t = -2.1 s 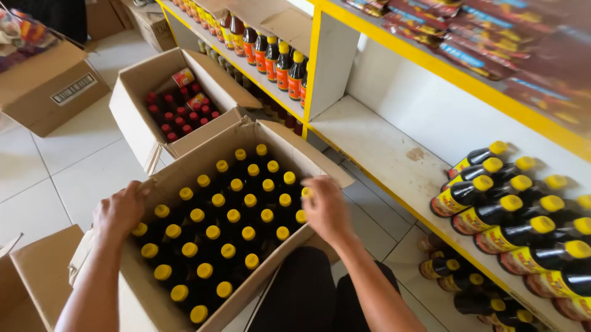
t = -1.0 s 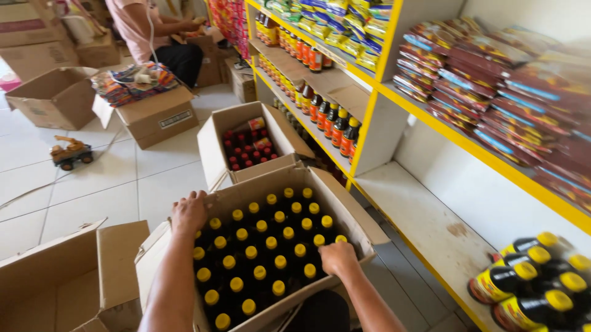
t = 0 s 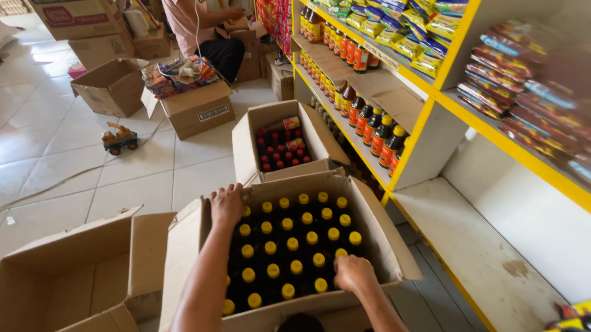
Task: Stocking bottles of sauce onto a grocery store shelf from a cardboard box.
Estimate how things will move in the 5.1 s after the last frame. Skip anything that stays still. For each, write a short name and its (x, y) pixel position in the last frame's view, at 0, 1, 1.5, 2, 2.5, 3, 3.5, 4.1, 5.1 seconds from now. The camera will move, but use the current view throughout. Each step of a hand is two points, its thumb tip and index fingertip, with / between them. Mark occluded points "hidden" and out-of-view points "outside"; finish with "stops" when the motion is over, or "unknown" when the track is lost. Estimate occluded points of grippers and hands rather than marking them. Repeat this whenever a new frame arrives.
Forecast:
dark sauce bottle with yellow cap: hidden (374, 267) (453, 290) (524, 303) (534, 300) (549, 279) (554, 269) (548, 261) (562, 266)
dark sauce bottle with yellow cap: hidden (352, 289) (352, 289) (352, 289) (352, 289) (352, 289) (352, 289) (352, 289) (342, 299)
left hand: (244, 196)/(238, 190) (365, 290)/(357, 249) (424, 300)/(423, 283) (490, 305)/(501, 281) (483, 304)/(487, 296) (502, 291)/(509, 278) (516, 286)/(521, 270) (508, 285)/(520, 276) (339, 243)/(341, 241)
right hand: (342, 277)/(338, 272) (379, 249)/(390, 238) (450, 314)/(447, 286) (495, 318)/(524, 314) (485, 320)/(503, 313) (491, 288)/(515, 280) (492, 280)/(523, 276) (491, 276)/(515, 276) (343, 285)/(347, 281)

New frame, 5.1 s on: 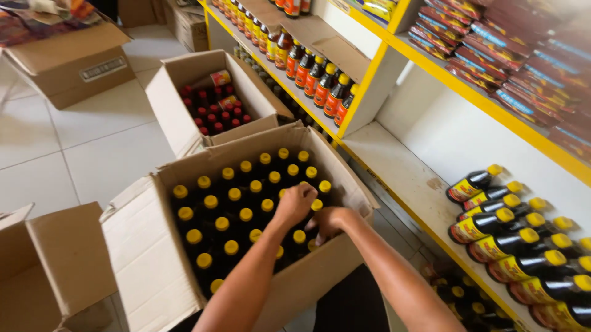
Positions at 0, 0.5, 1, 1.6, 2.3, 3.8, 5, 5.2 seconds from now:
dark sauce bottle with yellow cap: (316, 243) (321, 233) (328, 221) (335, 192) (416, 200) (460, 203) (469, 197) (469, 197)
left hand: (314, 192)/(314, 191) (320, 203)/(319, 200) (318, 192)/(326, 198) (325, 199)/(328, 193) (414, 220)/(413, 193) (433, 217)/(432, 207) (417, 216)/(427, 202) (423, 224)/(426, 214)
right hand: (318, 231)/(320, 226) (304, 222)/(304, 219) (331, 205)/(329, 200) (340, 205)/(333, 197) (422, 214)/(428, 201) (417, 227)/(440, 214) (414, 221)/(444, 211) (410, 226)/(439, 212)

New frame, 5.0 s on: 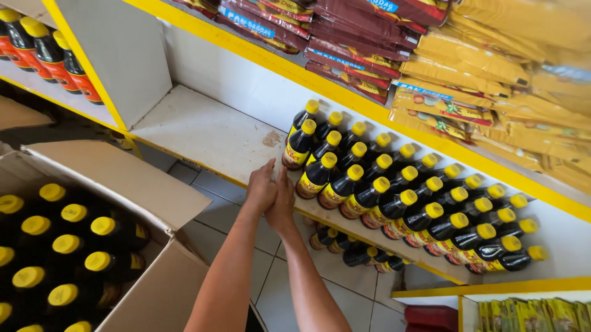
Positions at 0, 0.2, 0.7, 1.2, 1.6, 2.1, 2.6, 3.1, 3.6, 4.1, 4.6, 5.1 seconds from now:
dark sauce bottle with yellow cap: outside outside outside outside outside (16, 292) (8, 290) (187, 198) (276, 184) (287, 172) (291, 163) (292, 155)
left hand: (269, 179)/(274, 158) (275, 187)/(276, 173) (97, 259)/(105, 241) (42, 288)/(51, 273) (52, 295)/(70, 265) (28, 309)/(59, 283) (15, 316)/(48, 279) (194, 234)/(186, 195) (275, 207)/(269, 176) (278, 191)/(269, 170) (278, 193)/(275, 166) (273, 207)/(268, 174)
right hand: (263, 190)/(286, 166) (266, 193)/(286, 166) (191, 229)/(192, 217) outside/(91, 311) (75, 307)/(78, 293) (86, 261)/(89, 244) (40, 309)/(57, 270) (206, 224)/(211, 200) (275, 205)/(289, 184) (283, 217)/(287, 199) (277, 215)/(288, 188) (272, 210)/(285, 191)

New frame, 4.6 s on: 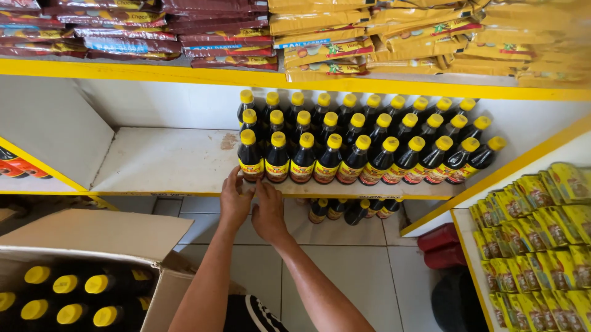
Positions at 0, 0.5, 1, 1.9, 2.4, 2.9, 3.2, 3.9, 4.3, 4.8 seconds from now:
dark sauce bottle with yellow cap: hidden hidden hidden outside outside outside outside outside (163, 193) (194, 157)
left hand: (252, 188)/(239, 166) (252, 203)/(236, 175) (64, 284)/(64, 268) outside outside outside/(72, 326) outside/(65, 331) outside/(79, 307) (198, 206)/(175, 186) (210, 174)/(195, 158)
right hand: (257, 208)/(257, 180) (253, 206)/(258, 184) (118, 265)/(111, 253) outside (63, 310)/(80, 295) (84, 286)/(74, 282) outside/(50, 329) outside/(84, 290) (190, 200)/(186, 175) (212, 183)/(206, 172)

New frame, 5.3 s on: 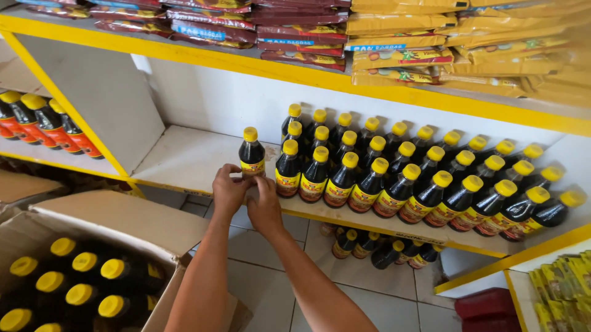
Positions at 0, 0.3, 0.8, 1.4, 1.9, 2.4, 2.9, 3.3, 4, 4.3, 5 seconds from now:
dark sauce bottle with yellow cap: (251, 155) (259, 143) (272, 129) (272, 126) (270, 121) stops
dark sauce bottle with yellow cap: outside outside outside outside outside outside outside outside (9, 327) (33, 309) (151, 215)
left hand: (252, 179)/(239, 169) (253, 168)/(250, 163) (259, 168)/(263, 148) (259, 163)/(262, 158) (256, 216)/(255, 195) (44, 316)/(54, 301) outside/(59, 327) outside outside/(15, 327) outside/(21, 331) (162, 242)/(138, 207)
right hand: (251, 198)/(255, 177) (249, 190)/(257, 160) (255, 172)/(267, 148) (252, 167)/(261, 142) (248, 194)/(244, 174) (80, 318)/(82, 311) outside outside outside/(38, 321) (66, 303)/(70, 297) (189, 230)/(179, 203)

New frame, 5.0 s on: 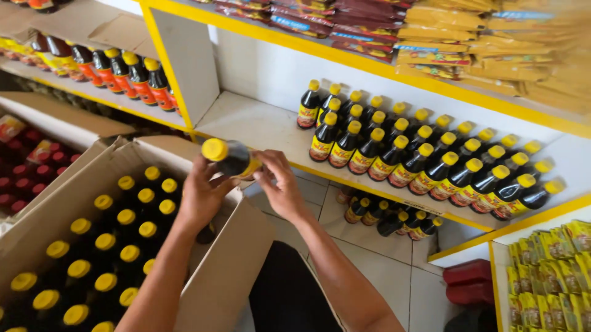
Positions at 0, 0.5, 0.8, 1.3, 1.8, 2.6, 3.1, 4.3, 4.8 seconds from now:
dark sauce bottle with yellow cap: (235, 160) (287, 148) (292, 147) (299, 130) (307, 123) (310, 119) (299, 118) stops
dark sauce bottle with yellow cap: hidden hidden hidden hidden hidden hidden hidden outside (123, 281)
left hand: (236, 181)/(223, 154) (285, 161)/(277, 141) (286, 160)/(280, 140) (289, 151)/(287, 145) (293, 151)/(292, 137) (294, 149)/(294, 140) (260, 166)/(262, 155) (113, 270)/(118, 269) (108, 281)/(125, 261)
right hand: (256, 174)/(254, 154) (288, 172)/(301, 145) (288, 172)/(305, 144) (287, 171)/(292, 146) (281, 160)/(300, 138) (282, 152)/(303, 131) (272, 162)/(278, 150) outside (122, 238)/(124, 221)

